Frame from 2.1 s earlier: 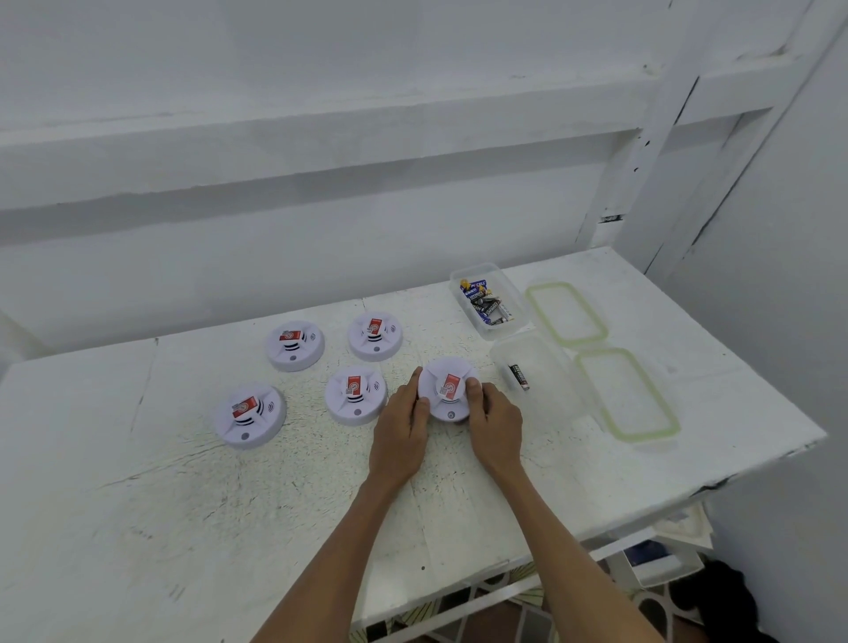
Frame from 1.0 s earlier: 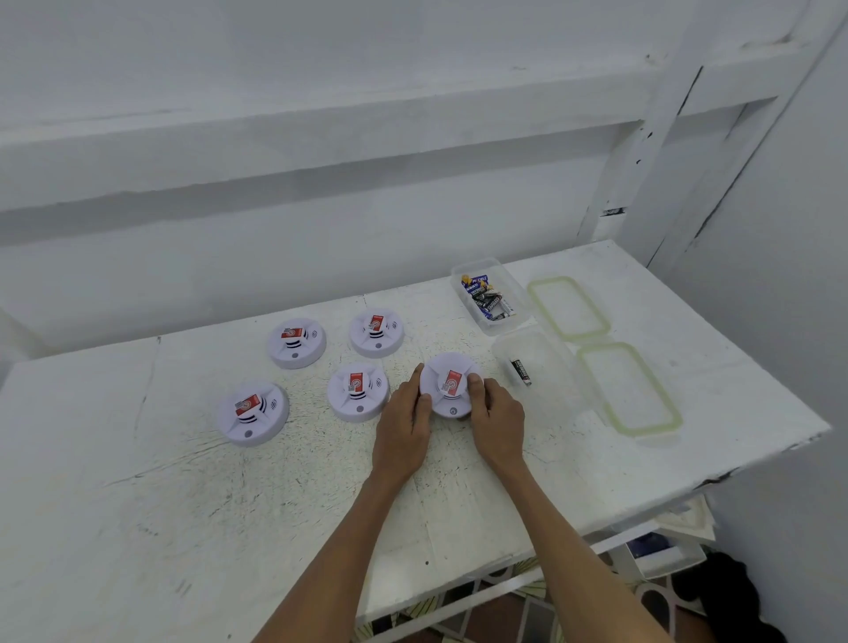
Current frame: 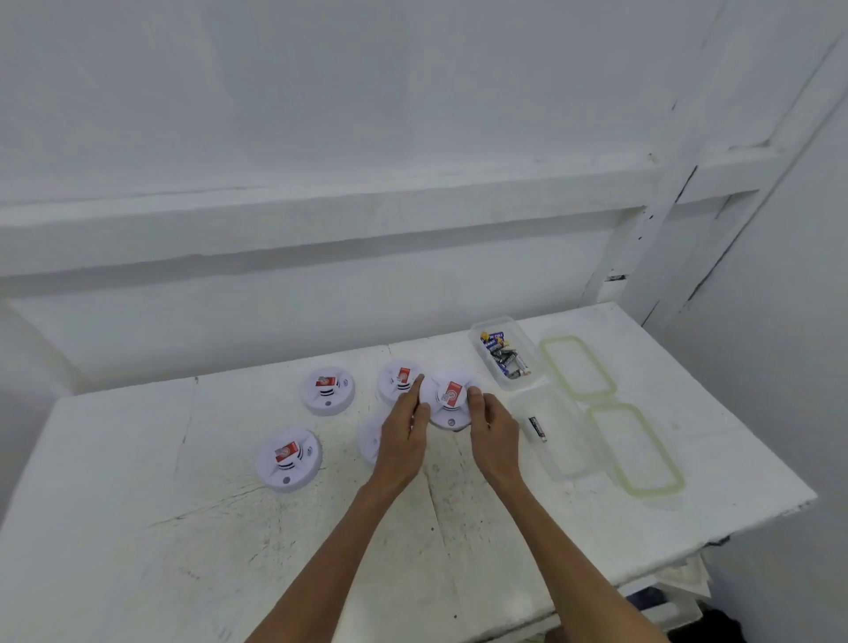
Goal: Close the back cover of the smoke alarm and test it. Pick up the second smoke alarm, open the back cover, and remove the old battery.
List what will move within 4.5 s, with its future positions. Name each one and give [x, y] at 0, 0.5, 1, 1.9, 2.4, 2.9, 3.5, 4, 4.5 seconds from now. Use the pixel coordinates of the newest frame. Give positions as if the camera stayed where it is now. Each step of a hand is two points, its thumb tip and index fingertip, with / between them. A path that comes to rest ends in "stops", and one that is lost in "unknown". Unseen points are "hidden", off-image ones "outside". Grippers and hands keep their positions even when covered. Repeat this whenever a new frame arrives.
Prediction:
white round smoke alarm: [450, 399] [300, 371] [229, 407] [239, 404] [231, 407] stops
white round smoke alarm: [327, 390] [327, 390] [327, 390] [327, 390] [320, 383] [330, 363] [416, 372] [458, 362] [456, 344]
white plastic back cover: hidden hidden hidden hidden hidden hidden [415, 369] [456, 357] [454, 341]
left hand: [424, 404]/[418, 380] [268, 384]/[266, 366] [202, 421]/[204, 407] [232, 399]/[224, 383] [313, 405]/[294, 366] [297, 388]/[295, 349] [438, 403]/[397, 352] [474, 388]/[432, 339] [468, 376]/[430, 322]
right hand: [476, 391]/[466, 416] [315, 363]/[325, 373] [248, 400]/[252, 404] [275, 379]/[266, 372] [321, 408]/[343, 360] [327, 385]/[349, 349] [449, 355]/[442, 401] [472, 357]/[483, 334] [451, 361]/[470, 320]

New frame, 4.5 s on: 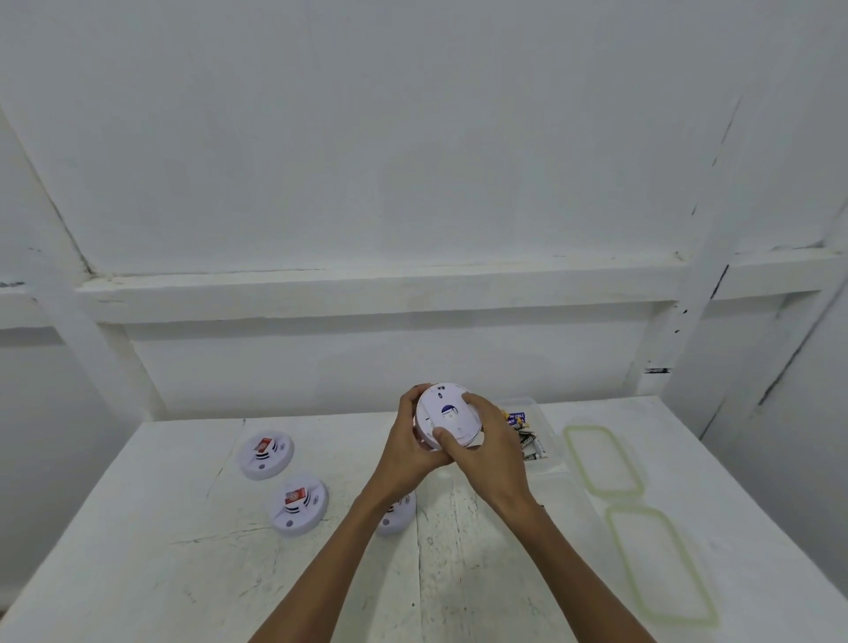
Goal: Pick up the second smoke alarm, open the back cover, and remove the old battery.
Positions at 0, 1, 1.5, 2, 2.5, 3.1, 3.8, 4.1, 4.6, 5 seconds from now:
white round smoke alarm: [448, 416] [447, 516] [441, 535] [431, 540] [430, 539] [435, 537] stops
white plastic back cover: [449, 414] [450, 510] [445, 529] [440, 524] [481, 518] hidden hidden hidden hidden hidden
left hand: [460, 450]/[432, 394] [461, 540]/[445, 498] [448, 560]/[443, 516] [448, 576]/[435, 519] [442, 579]/[426, 512] [451, 573]/[434, 514] [458, 571]/[427, 510] [457, 570]/[428, 510] [456, 571]/[428, 512] [460, 570]/[437, 513]
right hand: [440, 430]/[464, 396] [441, 531]/[463, 496] [436, 552]/[462, 517] [445, 517]/[456, 503] [487, 520]/[488, 508] [460, 502]/[460, 531] [455, 509]/[451, 530] [459, 514]/[455, 532] [455, 514]/[452, 532] [457, 522]/[458, 516]

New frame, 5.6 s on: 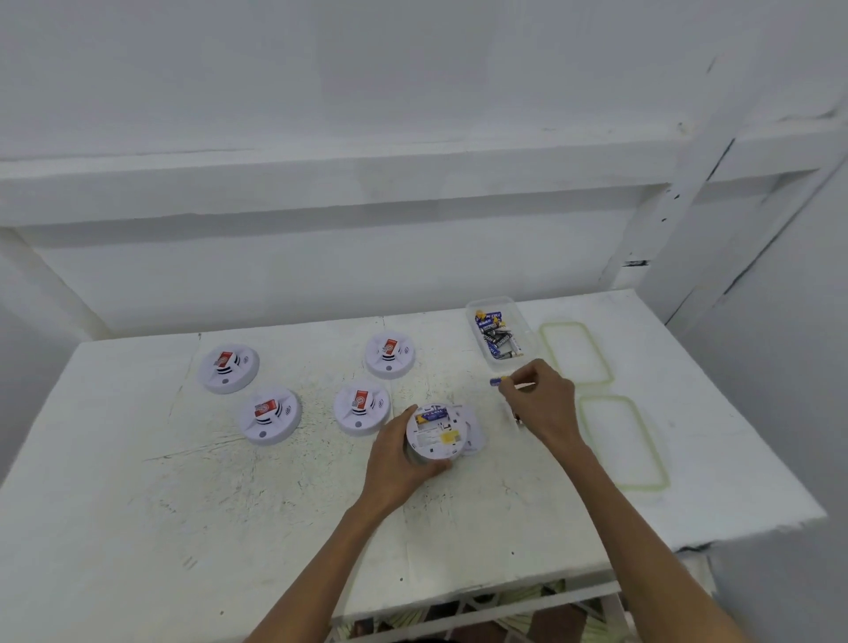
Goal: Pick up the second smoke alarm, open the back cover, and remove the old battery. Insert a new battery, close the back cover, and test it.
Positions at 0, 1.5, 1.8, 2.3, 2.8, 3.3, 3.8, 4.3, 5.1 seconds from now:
blue and yellow battery: [502, 382] hidden hidden [538, 401] stops
blue and yellow battery: [432, 415] [432, 415] [432, 415] [432, 413] [436, 416] [438, 416] [442, 417] [461, 383] hidden
left hand: [456, 463]/[433, 412] [457, 464]/[424, 408] [455, 464]/[432, 415] [447, 459]/[416, 405] stops
right hand: [505, 383]/[514, 386] [528, 396]/[524, 384] [475, 393]/[470, 387] [442, 413]/[442, 404] [437, 411]/[441, 403] [436, 414]/[442, 405] [439, 412]/[447, 404] [459, 384]/[459, 377] [529, 401]/[528, 405]

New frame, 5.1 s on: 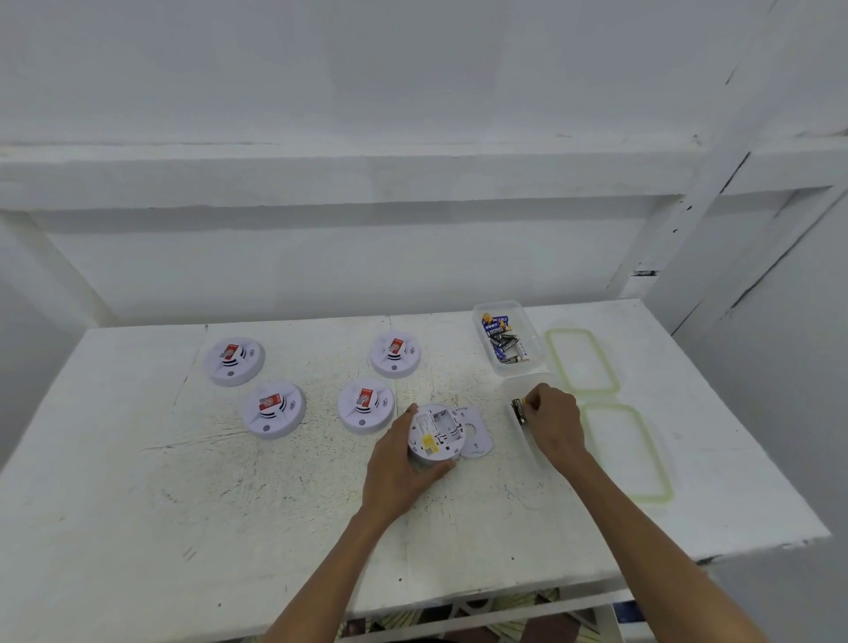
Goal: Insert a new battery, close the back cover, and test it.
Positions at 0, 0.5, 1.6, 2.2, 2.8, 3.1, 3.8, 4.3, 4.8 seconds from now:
black and silver battery: hidden hidden hidden hidden [501, 327] [467, 352] [452, 423] stops
right hand: [532, 406]/[531, 410] [534, 403]/[530, 405] [500, 343]/[489, 339] [509, 348]/[505, 357] [503, 333]/[498, 331] [462, 359]/[462, 354] [443, 407]/[449, 407] [441, 416]/[448, 411] [454, 430]/[450, 409]

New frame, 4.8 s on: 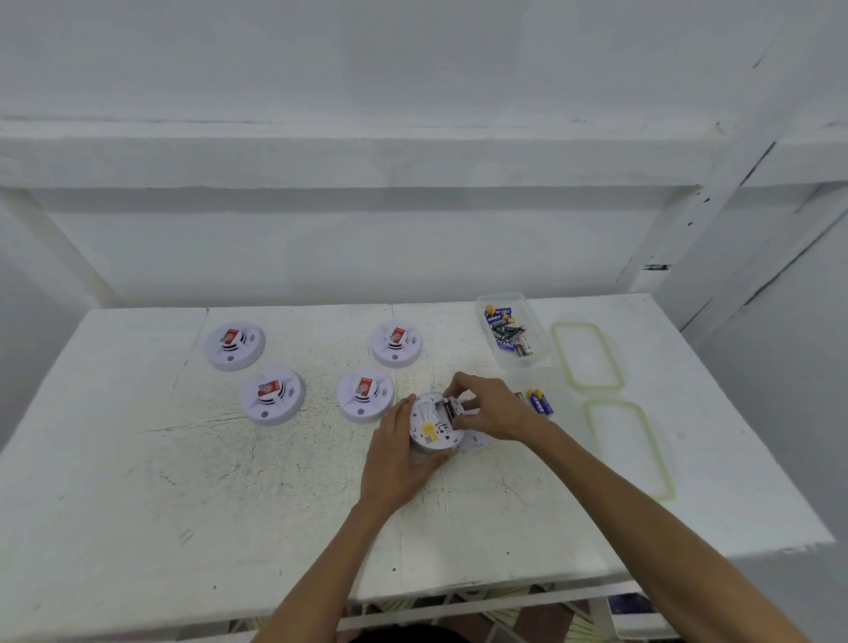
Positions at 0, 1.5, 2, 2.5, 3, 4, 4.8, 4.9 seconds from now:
black and silver battery: hidden hidden hidden [512, 329] [483, 341] [443, 413] stops
right hand: [453, 423]/[450, 401] [520, 351]/[522, 343] [518, 350]/[522, 342] [517, 336]/[522, 328] [483, 337]/[484, 338] [445, 420]/[451, 407] [446, 431]/[442, 383] [448, 433]/[445, 387]

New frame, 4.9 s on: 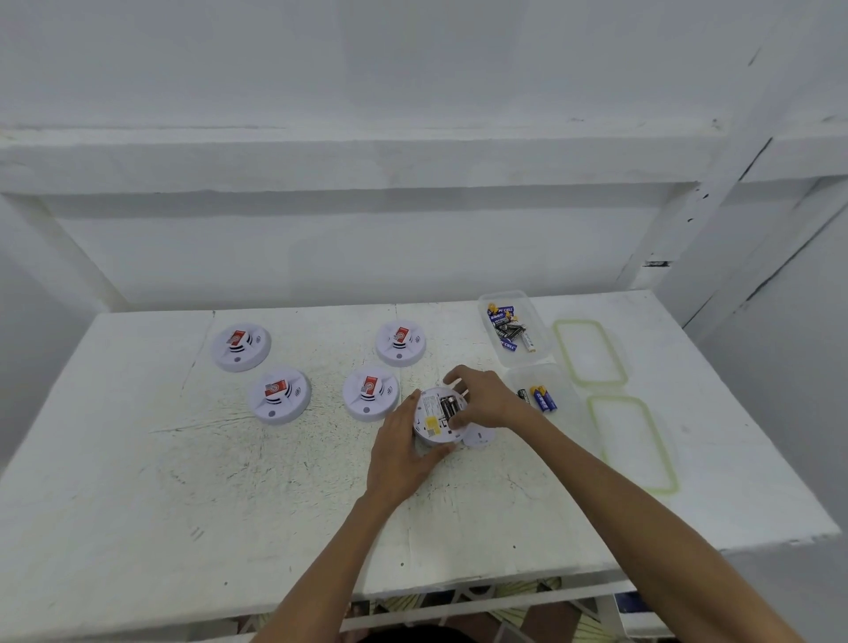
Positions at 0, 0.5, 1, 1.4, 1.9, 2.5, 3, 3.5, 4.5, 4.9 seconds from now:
white plastic back cover: [476, 435] [476, 435] [476, 435] [476, 435] [467, 409] [467, 409] [438, 409] [437, 412] [440, 413] [445, 413]
left hand: [460, 442]/[429, 395] [459, 442]/[427, 396] [458, 439]/[423, 397] [461, 444]/[431, 397] [453, 448]/[417, 395] [435, 447]/[407, 399] [444, 443]/[409, 392] [454, 449]/[414, 392] stops
right hand: [453, 429]/[449, 384] [451, 425]/[451, 391] [453, 425]/[447, 393] [459, 400]/[452, 389] [471, 415]/[478, 398] [446, 421]/[478, 393] [431, 429]/[451, 374] [434, 433]/[447, 372] [441, 432]/[448, 367] [445, 435]/[456, 369]

